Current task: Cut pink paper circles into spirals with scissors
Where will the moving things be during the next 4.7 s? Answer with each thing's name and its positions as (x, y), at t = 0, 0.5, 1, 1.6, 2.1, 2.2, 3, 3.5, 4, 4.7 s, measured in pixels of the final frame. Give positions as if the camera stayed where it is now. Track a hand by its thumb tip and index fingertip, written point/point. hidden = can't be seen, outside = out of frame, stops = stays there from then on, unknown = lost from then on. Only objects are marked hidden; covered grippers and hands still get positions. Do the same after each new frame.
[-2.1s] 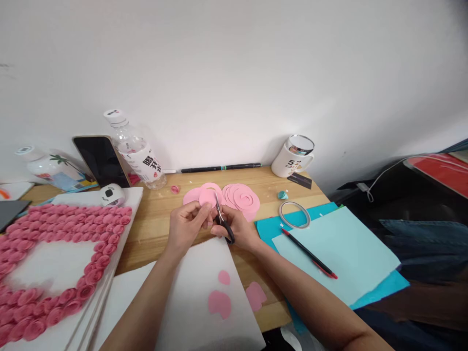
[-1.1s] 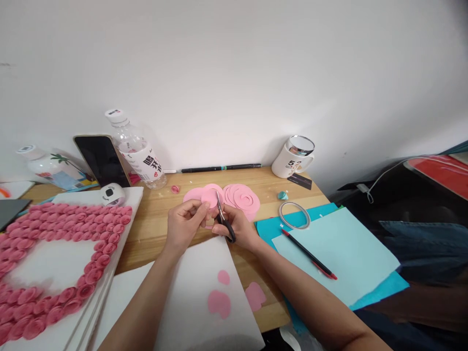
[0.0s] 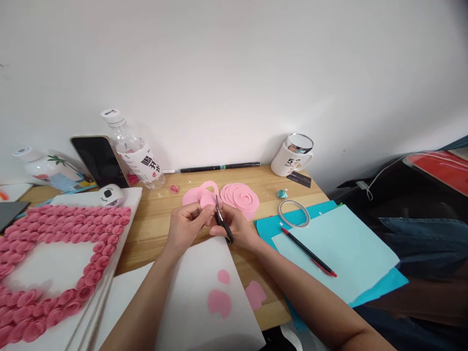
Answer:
black-handled scissors: (221, 219) (223, 219) (241, 200) (221, 211) (246, 195) (253, 191) (254, 183) (244, 194) (252, 190) (237, 204)
pink paper spiral: (208, 196) (209, 197) (214, 216) (211, 219) (230, 206) (235, 202) (242, 200) (239, 205) stops
pink paper circle: (192, 197) (192, 197) (192, 197) (192, 197) (192, 197) (192, 197) (192, 197) (219, 198) (231, 178) (201, 167)
left hand: (214, 208)/(204, 227) (212, 206)/(205, 223) (207, 204)/(205, 220) (196, 202)/(192, 209) (204, 211)/(197, 201) (204, 212)/(198, 203) (193, 202)/(196, 205) (210, 206)/(215, 206) unknown
right hand: (210, 237)/(214, 221) (210, 233)/(215, 221) (227, 200)/(232, 200) (222, 215)/(218, 207) unknown

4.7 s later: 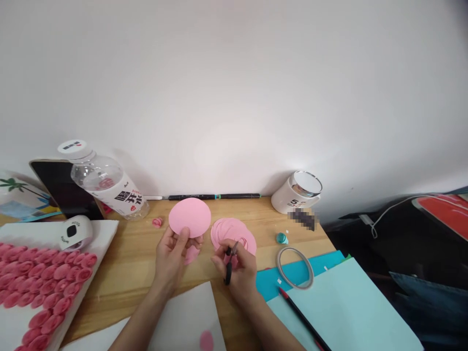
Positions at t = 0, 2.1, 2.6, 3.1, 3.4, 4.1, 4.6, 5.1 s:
black-handled scissors: (230, 260) hidden hidden (257, 278) (215, 271) (209, 280) (200, 292) (202, 289)
pink paper circle: (190, 217) (171, 240) (171, 241) (180, 234) (173, 231) (189, 237) stops
left hand: (189, 229)/(189, 225) (176, 263)/(176, 266) (180, 263)/(180, 263) (185, 253)/(186, 257) (182, 252)/(182, 251) (194, 262)/(192, 255) (191, 262)/(190, 260) (193, 262)/(194, 260)

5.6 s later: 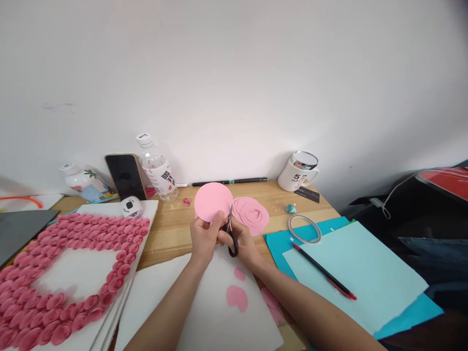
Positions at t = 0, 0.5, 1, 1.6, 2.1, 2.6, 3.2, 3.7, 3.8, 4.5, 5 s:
left hand: (223, 212)/(223, 222) (223, 213)/(221, 218) (224, 213)/(222, 220) (225, 214)/(224, 220) (224, 214)/(221, 217) (225, 213)/(222, 217) (224, 213)/(222, 215) (222, 211)/(219, 211) (222, 212)/(219, 214) (229, 215)/(226, 220) (228, 215)/(226, 217)

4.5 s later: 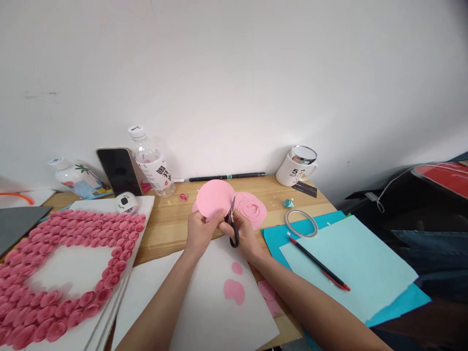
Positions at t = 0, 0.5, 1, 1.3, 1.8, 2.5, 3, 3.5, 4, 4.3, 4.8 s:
left hand: (225, 211)/(222, 216) (225, 210)/(223, 213) (224, 209)/(222, 215) (225, 211)/(223, 216) (226, 212)/(225, 215) (224, 210)/(221, 218) (224, 212)/(220, 217) (223, 211)/(220, 220) (221, 211)/(213, 224) (220, 209)/(216, 220) (223, 212)/(216, 221)

